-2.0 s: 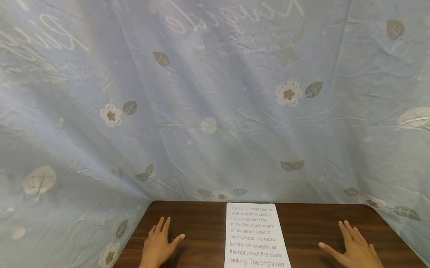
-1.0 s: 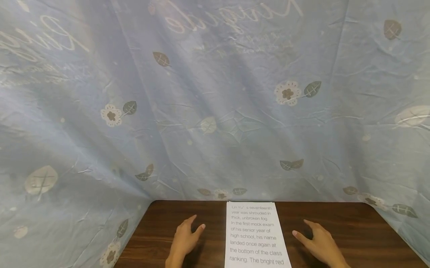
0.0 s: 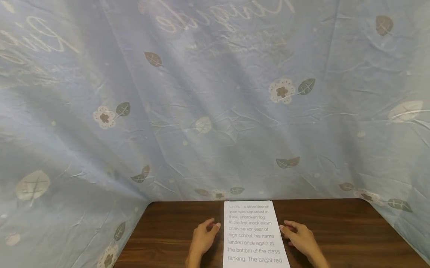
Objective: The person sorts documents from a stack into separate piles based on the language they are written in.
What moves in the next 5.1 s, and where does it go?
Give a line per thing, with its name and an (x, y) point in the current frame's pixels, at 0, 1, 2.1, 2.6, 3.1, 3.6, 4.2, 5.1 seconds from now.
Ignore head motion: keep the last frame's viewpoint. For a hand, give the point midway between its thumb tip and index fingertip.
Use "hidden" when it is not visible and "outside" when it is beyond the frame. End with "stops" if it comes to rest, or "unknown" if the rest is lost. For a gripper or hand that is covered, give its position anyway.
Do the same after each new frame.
white sheet with English text: (253, 235) (252, 235) (255, 233) (254, 230) (257, 231) (268, 232) (284, 234) (306, 238)
left hand: (216, 220) (225, 228) (227, 228) (225, 227) (228, 226) (238, 227) (253, 228) (277, 231)
right hand: (281, 223) (277, 233) (278, 229) (278, 228) (282, 228) (293, 228) (310, 230) (332, 236)

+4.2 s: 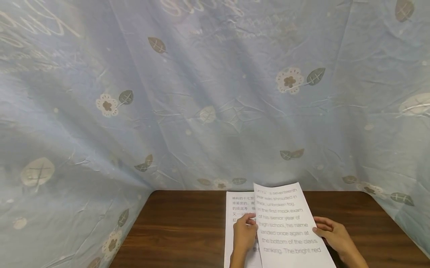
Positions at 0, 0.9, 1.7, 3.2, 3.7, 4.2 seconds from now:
white sheet with English text: (286, 226) (307, 229) (322, 234) stops
left hand: (255, 219) (278, 222) (291, 226) (285, 224) (280, 225) (264, 222)
right hand: (311, 222) (332, 228) unknown

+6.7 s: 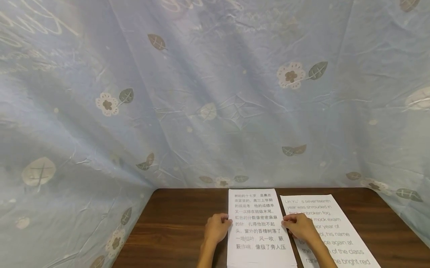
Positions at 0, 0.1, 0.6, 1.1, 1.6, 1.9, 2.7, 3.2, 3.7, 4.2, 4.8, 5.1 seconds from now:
white sheet with Chinese text: (257, 223) (257, 224) (257, 222) (256, 222) (254, 221) (251, 220) (236, 220) (226, 219) (217, 221) (208, 223) (199, 225) (198, 225)
left hand: (229, 217) (230, 216) (230, 215) (229, 215) (227, 214) (224, 214) (210, 214) (200, 215) (191, 216) (181, 218) (173, 220) (172, 220)
right hand: (282, 220) (282, 220) (280, 219) (280, 218) (278, 217) (276, 217) (262, 216) (252, 215) (243, 216) (233, 218) (224, 220) (223, 220)

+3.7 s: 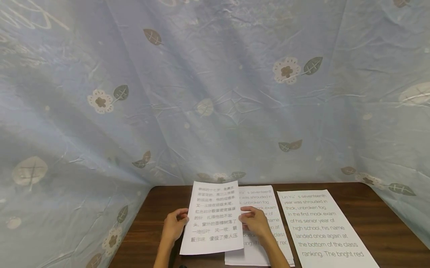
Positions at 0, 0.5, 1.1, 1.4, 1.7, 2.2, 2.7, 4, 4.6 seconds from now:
white sheet with Chinese text: (214, 217) (205, 220) (196, 221) (195, 221) (195, 222) (195, 223) (196, 225) stops
left hand: (188, 214) (178, 215) (170, 218) (169, 217) (170, 218) (171, 219) (171, 219) (174, 216) (188, 213)
right hand: (240, 212) (230, 214) (221, 216) (220, 217) (220, 217) (221, 218) (220, 221) (223, 220) (244, 216)

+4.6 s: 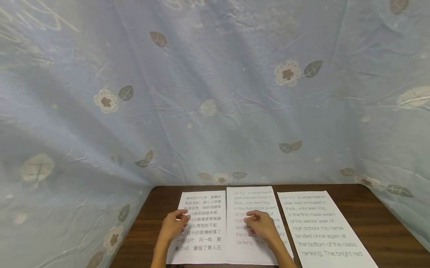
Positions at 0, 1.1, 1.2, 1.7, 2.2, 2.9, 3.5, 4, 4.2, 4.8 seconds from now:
left hand: (189, 213) (220, 209) (221, 209) (228, 209) stops
right hand: (245, 216) (272, 214) (274, 214) (280, 214) stops

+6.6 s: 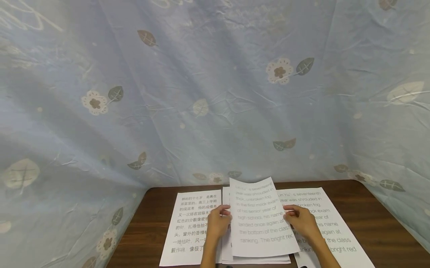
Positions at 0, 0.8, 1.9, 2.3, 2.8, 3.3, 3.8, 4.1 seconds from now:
white sheet with English text: (259, 216) (273, 218) (289, 220) (296, 220) (305, 222) (313, 224) (318, 224) (319, 225)
left hand: (230, 210) (243, 210) (258, 212) (264, 211) (273, 212) (282, 214) (287, 215) (287, 216)
right hand: (283, 211) (297, 213) (315, 214) (321, 214) (330, 218) (338, 218) (342, 219) (342, 220)

